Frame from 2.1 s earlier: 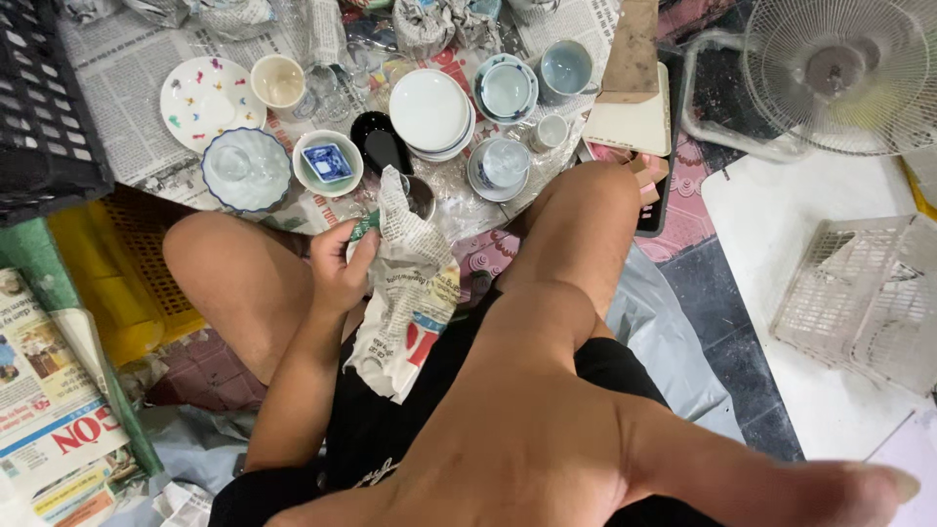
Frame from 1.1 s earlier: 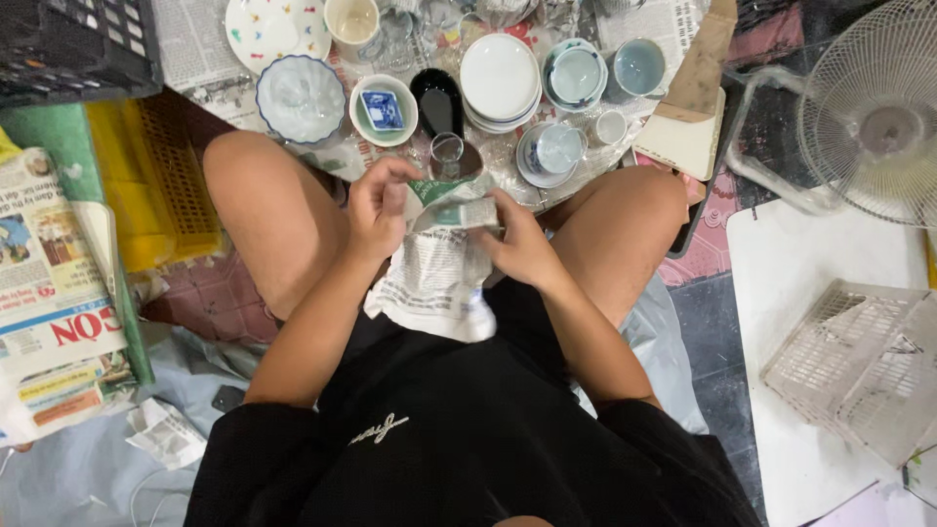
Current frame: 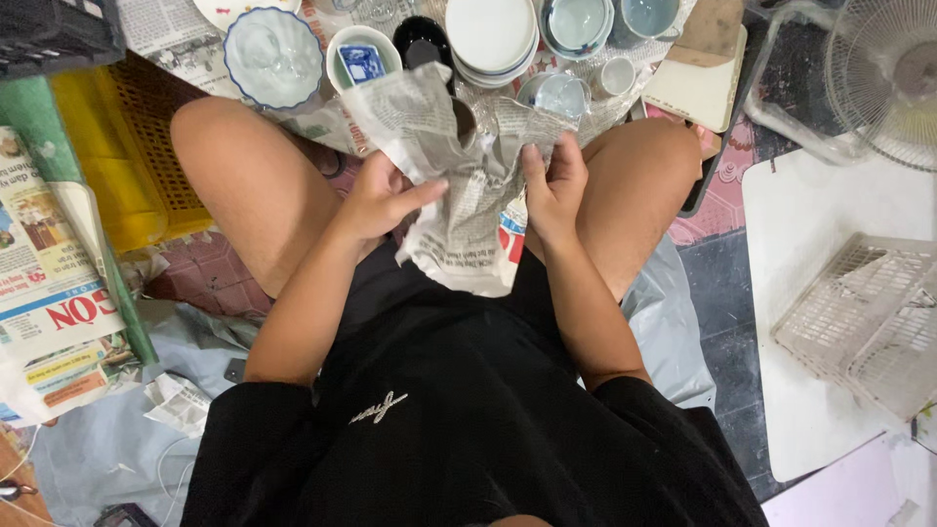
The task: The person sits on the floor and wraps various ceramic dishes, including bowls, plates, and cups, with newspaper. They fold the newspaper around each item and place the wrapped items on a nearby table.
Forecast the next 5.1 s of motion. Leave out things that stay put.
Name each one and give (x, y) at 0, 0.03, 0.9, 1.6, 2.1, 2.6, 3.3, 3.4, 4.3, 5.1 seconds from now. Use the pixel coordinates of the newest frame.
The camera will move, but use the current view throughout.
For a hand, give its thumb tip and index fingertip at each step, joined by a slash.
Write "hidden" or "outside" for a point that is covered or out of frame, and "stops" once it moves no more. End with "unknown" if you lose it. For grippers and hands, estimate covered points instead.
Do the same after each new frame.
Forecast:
newspaper sheet with green and red print: (457, 183) (457, 183) (435, 192) (451, 201) (456, 201) (474, 183) (487, 227) (489, 210) (467, 168) (459, 183)
left hand: (439, 190)/(438, 145) (440, 193)/(440, 145) (399, 161)/(393, 129) (417, 170)/(406, 139) (407, 174)/(414, 174) (427, 180)/(428, 174) (466, 194)/(467, 172) (457, 186)/(456, 167) (437, 170)/(425, 161) (427, 149)/(428, 138)
right hand: (529, 153)/(535, 134) (529, 153)/(536, 134) (515, 162)/(505, 145) (510, 184)/(506, 162) (554, 162)/(540, 130) (521, 159)/(571, 95) (508, 210)/(534, 132) (502, 205)/(525, 146) (473, 228)/(537, 116) (492, 171)/(495, 153)

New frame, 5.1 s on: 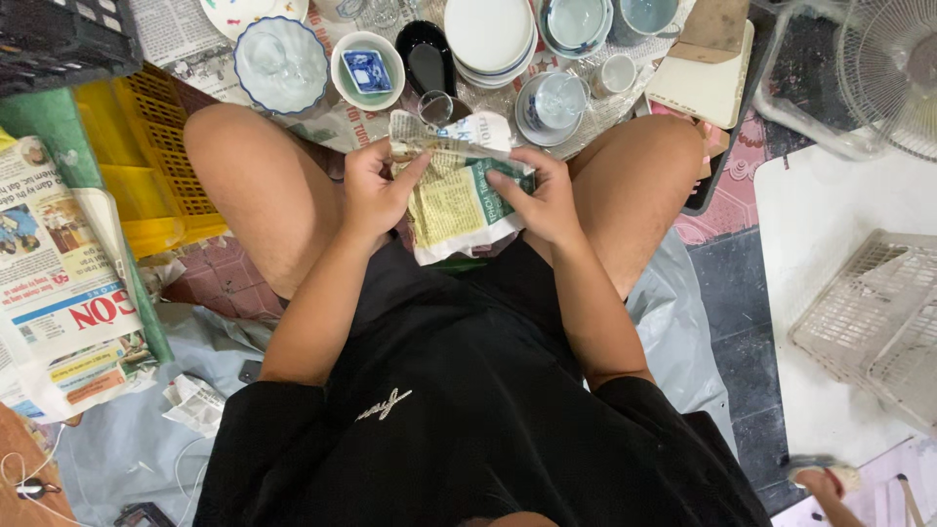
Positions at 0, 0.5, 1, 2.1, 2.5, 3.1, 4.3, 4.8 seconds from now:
newspaper sheet with green and red print: (458, 190) (458, 179) (463, 172) (476, 194) (463, 181) (468, 207) (452, 184) (458, 191)
left hand: (426, 158)/(427, 147) (433, 162)/(427, 139) (438, 170)/(428, 134) (418, 170)/(427, 180) (434, 166)/(422, 132) (438, 176)/(435, 165) (445, 179)/(447, 154) (448, 184)/(448, 155)
right hand: (492, 178)/(495, 160) (498, 168)/(503, 157) (503, 170)/(507, 150) (529, 186)/(514, 181) (500, 174)/(505, 159) (485, 196)/(484, 166) (487, 183)/(487, 164) (497, 176)/(491, 160)

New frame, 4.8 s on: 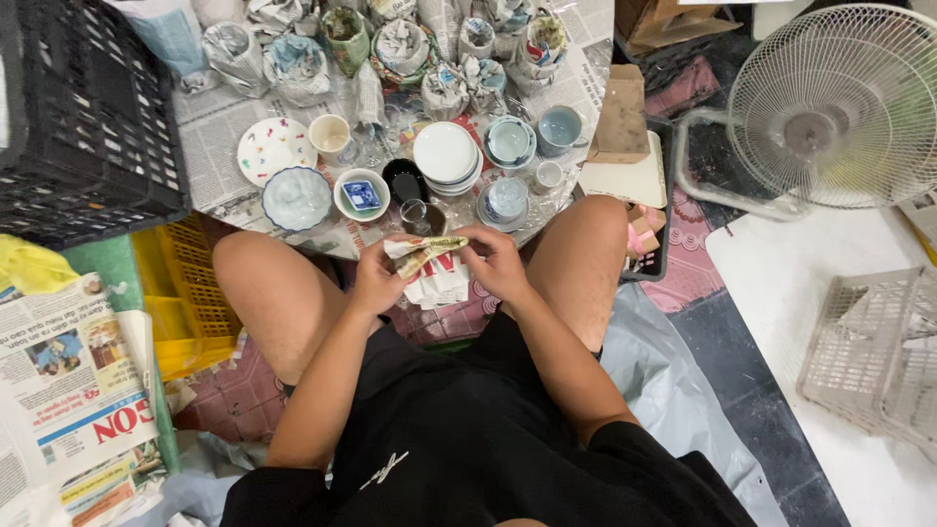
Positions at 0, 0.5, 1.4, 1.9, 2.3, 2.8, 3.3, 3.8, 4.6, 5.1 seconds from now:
newspaper sheet with green and red print: (432, 266) (434, 267) (437, 258) stops
left hand: (423, 262)/(421, 241) (418, 273)/(416, 270) (424, 250)/(421, 239) (425, 254)/(421, 240) (426, 257)/(424, 242) (421, 260)/(434, 254) (415, 265)/(426, 241) (423, 251)/(425, 236) (427, 254)/(429, 254) (415, 247)/(426, 255)
right hand: (461, 250)/(454, 238) (474, 255)/(453, 265) (452, 254)/(455, 227) (446, 265)/(449, 230) (450, 257)/(445, 243) (465, 262)/(443, 240) (451, 254)/(446, 231) (455, 248)/(450, 229) (456, 248)/(452, 235) (455, 256)/(452, 251)

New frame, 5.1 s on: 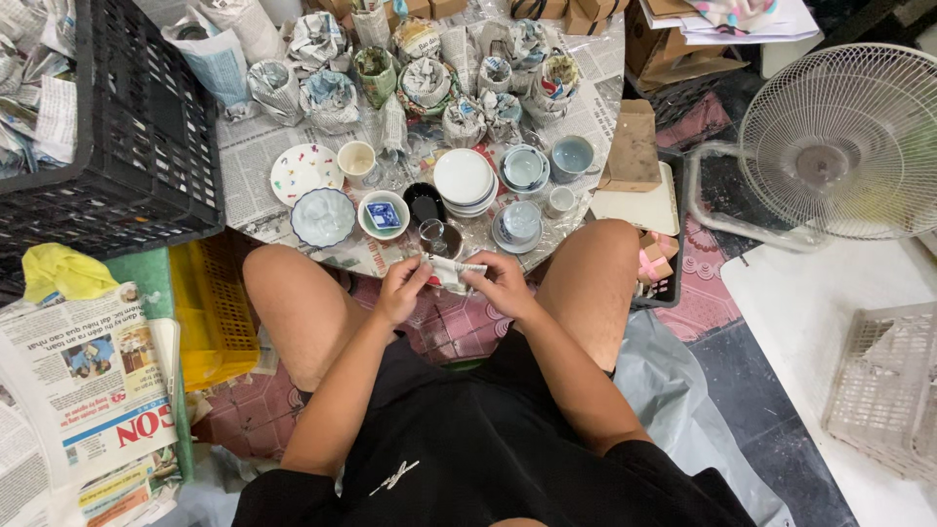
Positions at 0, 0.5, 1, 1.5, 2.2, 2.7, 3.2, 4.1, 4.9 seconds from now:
newspaper sheet with green and red print: (454, 272) (453, 269) (457, 275) (450, 271) (447, 277) (439, 287) (242, 230) hidden hidden
left hand: (428, 265)/(439, 273) (441, 273)/(443, 254) (441, 282)/(444, 266) (442, 276)/(438, 257) (438, 278)/(438, 268) (435, 288)/(431, 276) (229, 239)/(208, 232) unknown
right hand: (466, 274)/(463, 269) (461, 278)/(456, 267) (461, 282)/(457, 256) (462, 278)/(457, 262) (461, 279)/(458, 268) (456, 285)/(452, 277) (410, 313)/(400, 273) (387, 311)/(374, 286) (391, 304)/(381, 288)

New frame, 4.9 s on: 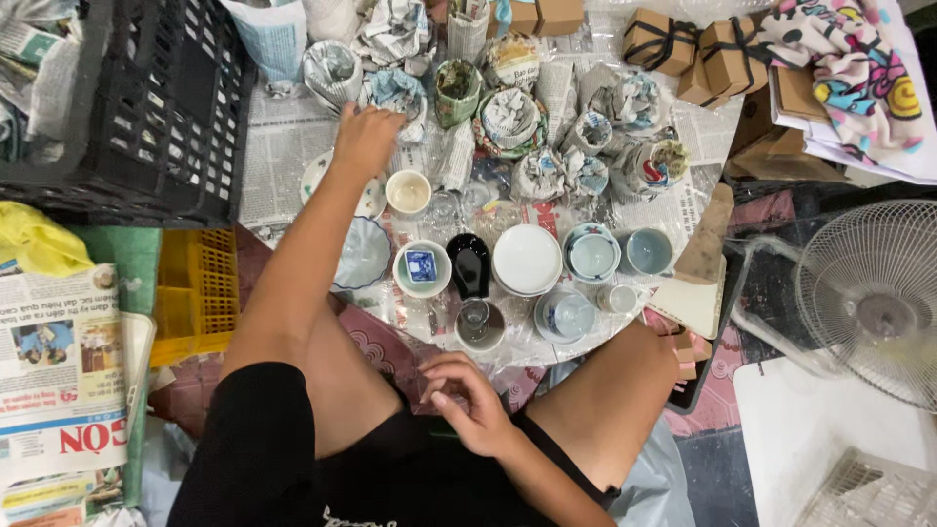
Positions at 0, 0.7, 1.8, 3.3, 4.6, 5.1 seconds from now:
crumpled blue-patched newspaper wrapping: (392, 100) (390, 100) (526, 409) (499, 446) (508, 399) (511, 396)
left hand: (388, 138)/(401, 124) (381, 133)/(395, 121) (485, 447)/(502, 445) (478, 437)/(481, 413) (472, 457)/(445, 410) (505, 480)/(468, 390)
right hand: (437, 396)/(431, 375) (430, 389)/(422, 373) (559, 435)/(522, 361) (489, 485)/(519, 376) (562, 398)/(510, 368) (568, 396)/(519, 362)

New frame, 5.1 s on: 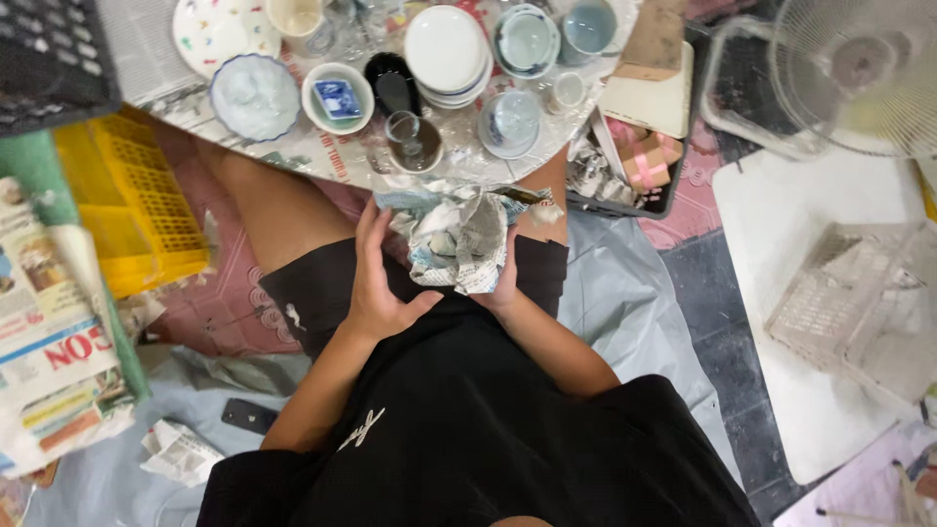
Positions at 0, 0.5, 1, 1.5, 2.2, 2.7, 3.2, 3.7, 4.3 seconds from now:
crumpled blue-patched newspaper wrapping: (457, 239) (507, 258) (631, 352) (563, 298) (416, 275) (434, 290) (421, 271) (438, 286) (430, 274)
white cup with blue pattern: hidden hidden hidden hidden hidden hidden (447, 263) (454, 283) (465, 321)
left hand: (441, 294)/(382, 211) (524, 308)/(516, 246) (584, 368)/(610, 327) (562, 327)/(577, 308) (399, 269)/(420, 246) (402, 259)/(437, 237) (385, 252)/(426, 231) (403, 251)/(438, 238) (404, 245)/(435, 233)
right hand: (516, 227)/(463, 207) (558, 271)/(518, 243) (674, 403)/(646, 339) (664, 373)/(678, 344) (502, 309)/(497, 284) (456, 324)/(443, 306) (485, 306)/(482, 297) (472, 322)/(459, 300) (489, 348)/(483, 334)

